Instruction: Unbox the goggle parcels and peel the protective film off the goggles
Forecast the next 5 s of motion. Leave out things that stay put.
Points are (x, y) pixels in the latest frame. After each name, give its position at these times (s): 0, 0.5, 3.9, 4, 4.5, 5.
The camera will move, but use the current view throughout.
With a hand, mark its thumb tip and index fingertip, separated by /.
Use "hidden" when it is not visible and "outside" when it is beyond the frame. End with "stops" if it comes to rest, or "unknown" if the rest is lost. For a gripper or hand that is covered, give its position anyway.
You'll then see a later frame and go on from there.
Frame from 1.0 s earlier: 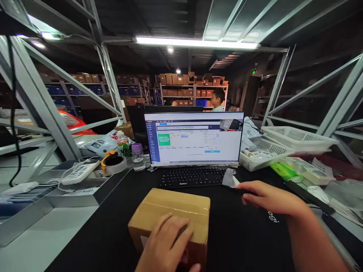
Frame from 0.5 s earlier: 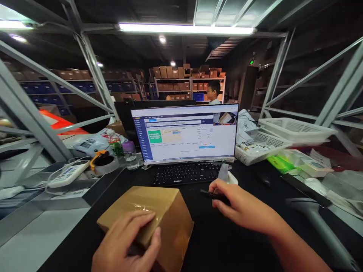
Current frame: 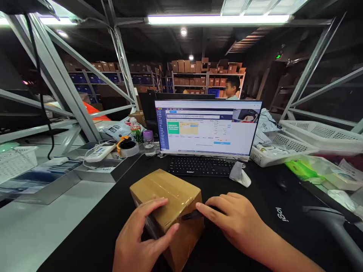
brown cardboard parcel box: (168, 215) (167, 217) (168, 215) (169, 215) (135, 229) (141, 215)
black box cutter: (194, 214) hidden (200, 192) (198, 197) (206, 186) (190, 225)
left hand: (172, 220)/(162, 204) (171, 231)/(167, 220) (156, 231)/(137, 205) (151, 215)/(131, 200) (152, 190)/(174, 175) (146, 221)/(143, 210)
right hand: (214, 212)/(197, 206) (241, 185)/(224, 175) (193, 202)/(197, 185) (191, 211)/(197, 189) (203, 196)/(200, 184) (194, 226)/(197, 218)

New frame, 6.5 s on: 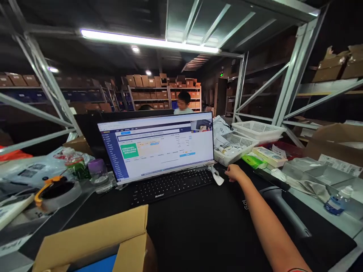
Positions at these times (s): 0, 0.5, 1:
crumpled white cloth: (217, 176) (215, 174) (214, 188)
right hand: (221, 173)/(223, 174) (219, 173)/(221, 171) (180, 199)/(176, 197)

